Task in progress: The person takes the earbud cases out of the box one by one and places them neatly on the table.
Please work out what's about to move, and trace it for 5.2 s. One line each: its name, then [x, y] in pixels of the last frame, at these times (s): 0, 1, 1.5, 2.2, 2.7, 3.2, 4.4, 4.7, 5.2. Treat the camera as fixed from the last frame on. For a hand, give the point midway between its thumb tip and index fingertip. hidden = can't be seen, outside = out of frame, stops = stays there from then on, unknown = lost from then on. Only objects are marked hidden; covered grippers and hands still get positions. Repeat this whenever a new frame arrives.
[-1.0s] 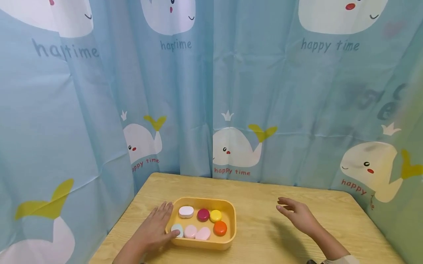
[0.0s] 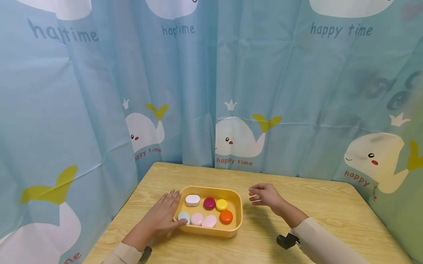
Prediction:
right hand: [250, 190] [232, 190] [224, 194] [222, 201] [220, 206] [219, 206] [218, 203] stops

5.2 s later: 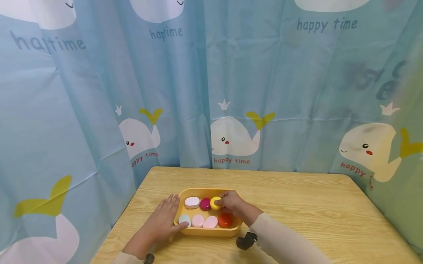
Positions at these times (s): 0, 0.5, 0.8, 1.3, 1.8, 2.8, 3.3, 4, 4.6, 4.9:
yellow earbud case: [215, 203] [216, 205] [222, 203] [229, 200] [240, 198] [266, 201] [273, 201] stops
right hand: [217, 202] [216, 204] [221, 203] [229, 199] [240, 197] [266, 201] [274, 200] [276, 201] stops

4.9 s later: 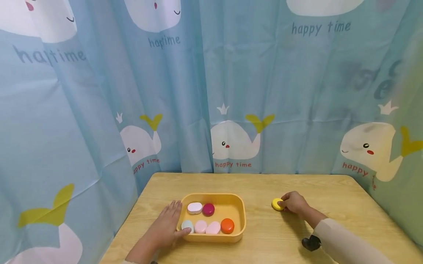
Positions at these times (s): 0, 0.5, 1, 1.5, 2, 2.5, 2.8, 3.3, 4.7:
right hand: [281, 202] [283, 200] [274, 196] [261, 197] [249, 195] [240, 194] [238, 188] [228, 192] [214, 207]

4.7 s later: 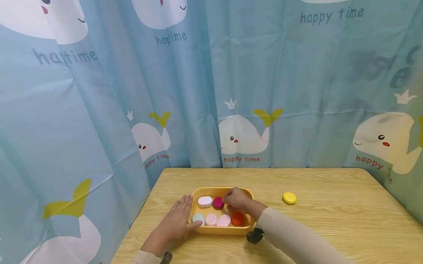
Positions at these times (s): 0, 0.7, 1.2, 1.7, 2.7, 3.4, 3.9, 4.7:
magenta earbud case: [218, 203] [217, 203] [216, 203] [218, 204] [222, 203] [232, 199] [238, 196] [256, 193]
right hand: [223, 201] [219, 202] [218, 202] [218, 202] [222, 203] [232, 198] [239, 195] [257, 192]

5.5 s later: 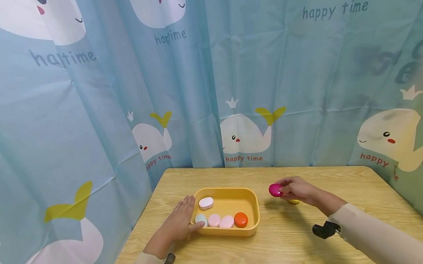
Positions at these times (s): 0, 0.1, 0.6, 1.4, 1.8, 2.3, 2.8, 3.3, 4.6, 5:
magenta earbud case: [276, 190] [279, 188] [291, 188] [308, 190] [311, 194] [311, 196] [311, 197] [310, 197] hidden [311, 199]
right hand: [278, 189] [281, 187] [293, 187] [311, 190] [315, 194] unknown

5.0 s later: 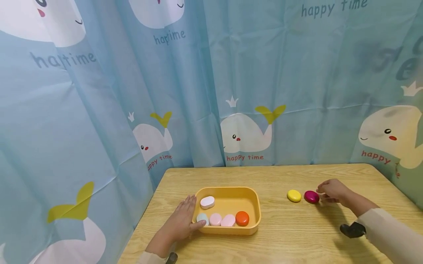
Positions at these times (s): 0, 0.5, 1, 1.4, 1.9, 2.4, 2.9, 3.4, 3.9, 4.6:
right hand: [319, 190] [308, 187] [290, 185] [277, 183] [261, 182] [249, 185] [240, 188] [234, 194] [226, 200] [218, 203]

